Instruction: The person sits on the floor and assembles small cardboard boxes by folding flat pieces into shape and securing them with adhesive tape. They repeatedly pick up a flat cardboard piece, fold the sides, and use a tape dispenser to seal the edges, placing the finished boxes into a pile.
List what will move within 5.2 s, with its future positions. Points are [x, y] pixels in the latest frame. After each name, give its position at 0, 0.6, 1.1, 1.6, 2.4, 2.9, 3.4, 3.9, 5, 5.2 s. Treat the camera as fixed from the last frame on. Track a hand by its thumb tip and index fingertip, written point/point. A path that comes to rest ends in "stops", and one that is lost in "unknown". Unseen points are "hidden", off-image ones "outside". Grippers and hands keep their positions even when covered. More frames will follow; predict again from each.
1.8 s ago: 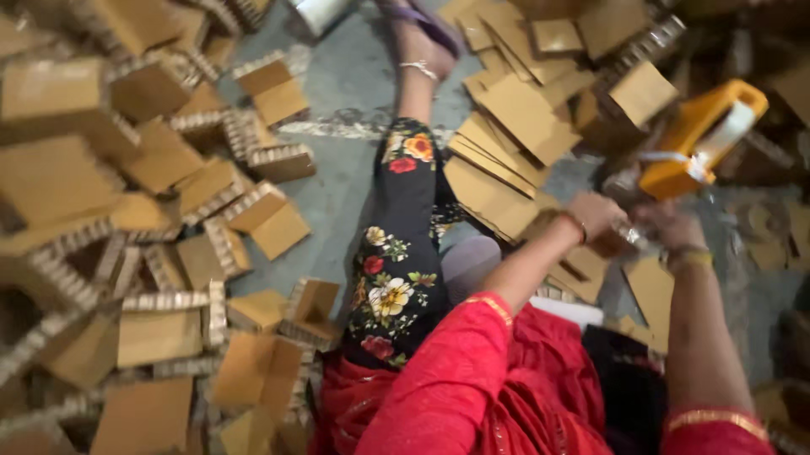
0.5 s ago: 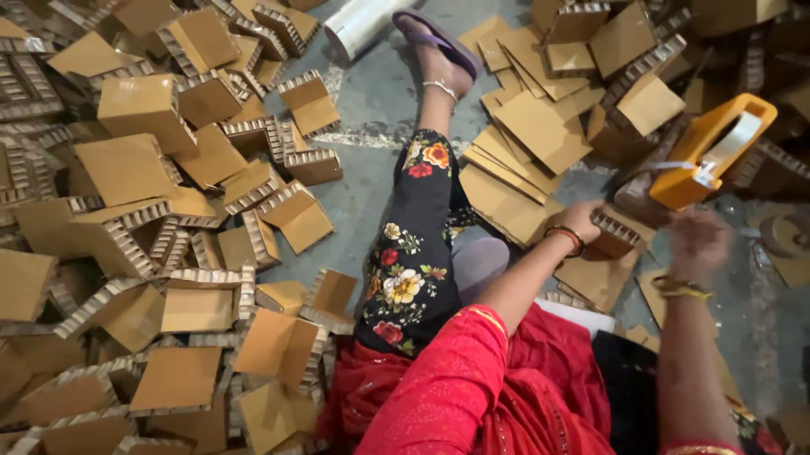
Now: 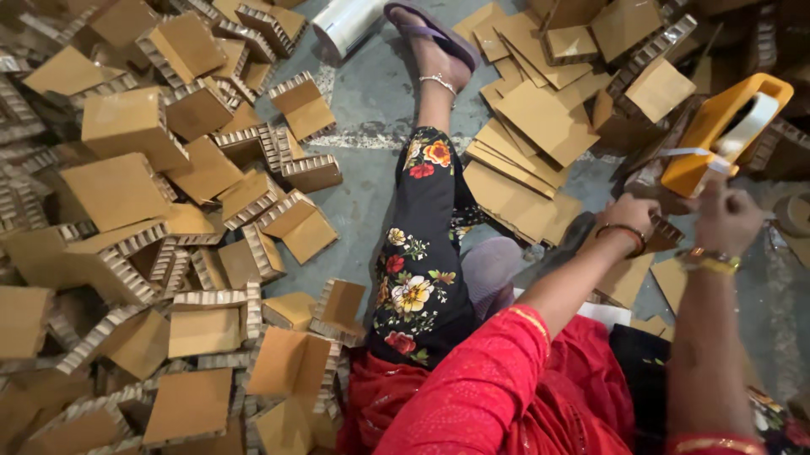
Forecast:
honeycomb cardboard corner piece: [658, 235] [675, 232] [671, 231] [619, 264] [662, 357] hidden hidden hidden hidden hidden
honeycomb cardboard corner piece: hidden hidden hidden hidden hidden outside outside [620, 266] [597, 261] [615, 253]
flat cardboard sheet: [670, 281] [670, 281] [670, 281] [670, 281] [670, 281] [670, 281] [670, 281] [670, 281] [620, 265] [617, 270]
flat cardboard sheet: hidden hidden hidden hidden [704, 305] [704, 305] [650, 281] [670, 237] hidden hidden
left hand: [650, 214]/[657, 211] [665, 205]/[665, 204] [660, 205]/[664, 202] [632, 274]/[661, 270] [581, 284]/[580, 277] [651, 288]/[643, 272] [608, 250]/[624, 201] [632, 224]/[641, 205] [597, 246]/[601, 239] [594, 246]/[606, 237]
right hand: [715, 187]/[709, 205] [652, 242]/[687, 237] [706, 182]/[694, 187] [646, 256]/[640, 251] [689, 335]/[704, 322] outside outside [646, 264]/[649, 248] [659, 300]/[649, 281] [625, 295]/[621, 274]

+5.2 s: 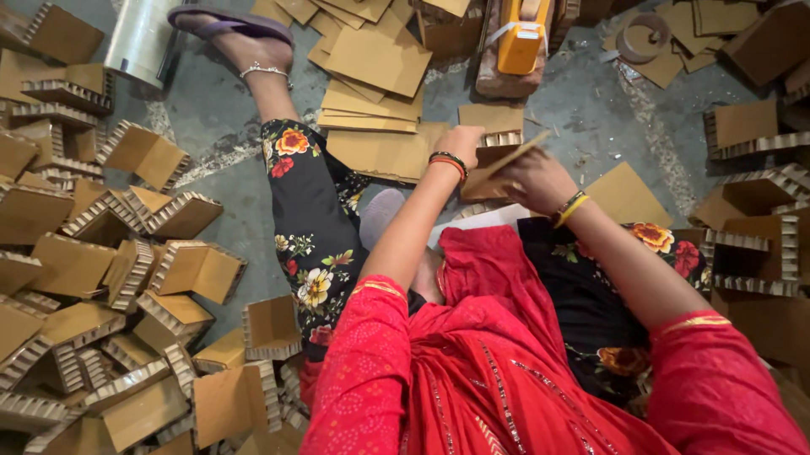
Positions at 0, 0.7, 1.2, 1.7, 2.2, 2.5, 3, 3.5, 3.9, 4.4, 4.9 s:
honeycomb cardboard corner piece: [494, 149] [494, 157] [488, 159] [498, 184] [503, 169] [505, 186] [510, 167] [508, 159] [514, 139] [522, 141] [520, 135]
flat cardboard sheet: [506, 162] [549, 79] [556, 87] [509, 151] [516, 152] [525, 153] [511, 163] [514, 152] hidden hidden hidden
left hand: [473, 152]/[480, 138] [472, 149]/[481, 136] [468, 151]/[477, 136] [476, 172]/[479, 156] [496, 161]/[502, 147] [486, 172]/[502, 141] [487, 188]/[500, 141] [490, 141]/[497, 128] [499, 104]/[497, 107] [508, 106]/[506, 108] [508, 107]/[511, 110]
right hand: [511, 185]/[497, 169] [563, 92]/[589, 66] [558, 112]/[559, 108] [508, 163]/[534, 120] [515, 165]/[528, 120] [546, 143]/[552, 132] [507, 175]/[537, 130] [507, 156]/[532, 128] [559, 22]/[559, 28] [526, 136]/[531, 152] [525, 109]/[545, 89]

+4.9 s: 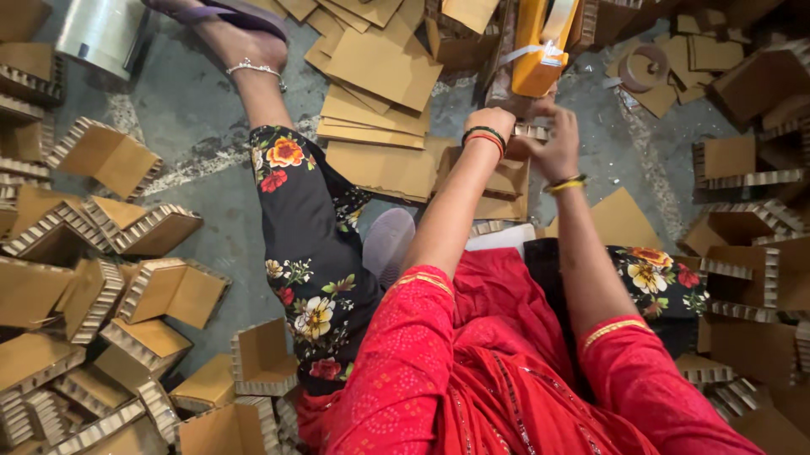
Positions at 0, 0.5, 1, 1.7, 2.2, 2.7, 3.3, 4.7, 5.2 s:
honeycomb cardboard corner piece: [513, 154] [516, 184] [483, 172] [499, 166] [499, 154] [508, 154] [514, 153] [520, 151] [509, 155]
left hand: [499, 124]/[500, 126] [511, 157]/[523, 150] [450, 183]/[454, 161] [497, 166]/[495, 142] [485, 130]/[486, 135] [494, 125]/[495, 128] [494, 123]/[495, 124] [504, 138]/[526, 108] [485, 150]/[500, 124]
right hand: [523, 132]/[542, 113] [527, 149]/[528, 150] [519, 163]/[509, 146] [498, 171]/[511, 145] [566, 43]/[561, 43] [532, 126]/[529, 153] [511, 143]/[531, 122] [517, 169]/[531, 142] [558, 36]/[554, 49]

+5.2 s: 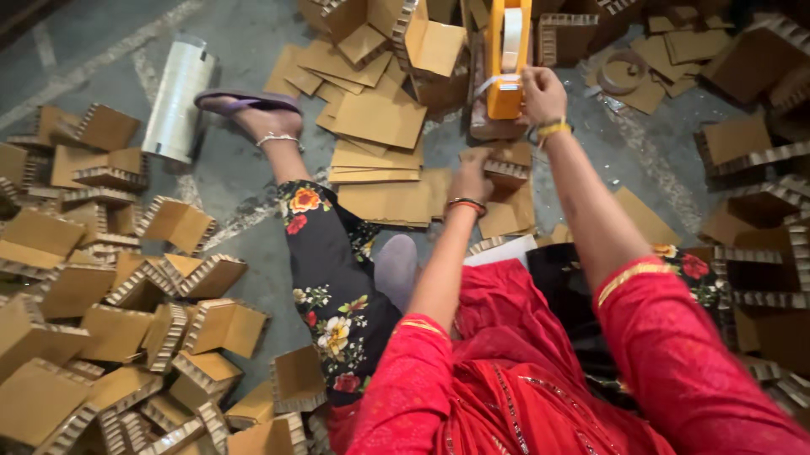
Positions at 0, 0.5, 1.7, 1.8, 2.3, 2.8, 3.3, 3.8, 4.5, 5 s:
honeycomb cardboard corner piece: [504, 179] [519, 160] [517, 157] [514, 162] [511, 172] [519, 206] [519, 208] [496, 219] [492, 232] [486, 231]
left hand: [481, 178]/[490, 154] [507, 151]/[499, 132] [498, 155]/[494, 136] [496, 157]/[493, 138] [489, 174]/[489, 143] [503, 201]/[517, 182] [506, 226]/[513, 217] [491, 241]/[497, 238] [483, 238]/[472, 219] [474, 242]/[465, 215]
right hand: [522, 74]/[523, 85] [516, 156]/[521, 173] [515, 165]/[525, 141] [518, 131]/[518, 123] [519, 124]/[515, 121] [544, 167]/[541, 140] [518, 189]/[525, 167] [508, 241]/[503, 183] [501, 237]/[495, 213] [505, 228]/[499, 206]

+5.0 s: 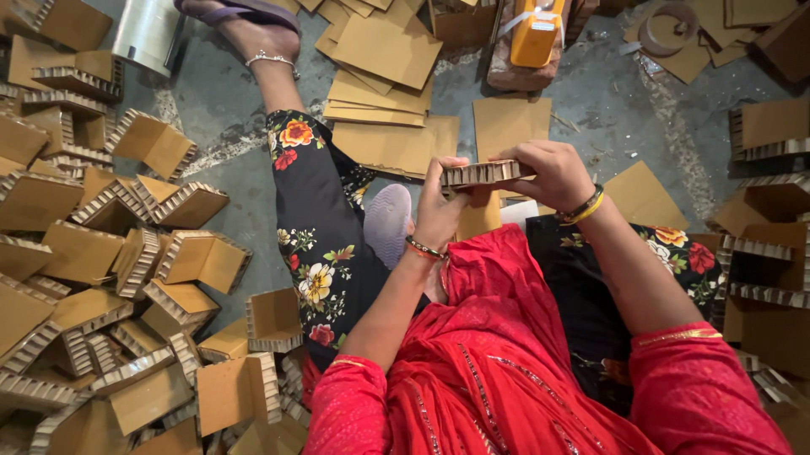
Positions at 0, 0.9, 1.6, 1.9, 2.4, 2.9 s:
honeycomb cardboard corner piece: [772, 130] [772, 130] outside [736, 53] [515, 169] [536, 156]
flat cardboard sheet: [511, 128] [511, 128] [511, 128] [511, 128] [507, 106] hidden
left hand: [466, 195]/[461, 164] [491, 238]/[489, 217] [507, 198]/[503, 179] [495, 133]/[487, 114] [516, 122]/[508, 93] [516, 131]/[530, 125]
right hand: [502, 184]/[500, 159] [758, 60]/[757, 36] outside [716, 91]/[761, 67] [531, 152]/[520, 137] [658, 171]/[683, 135]

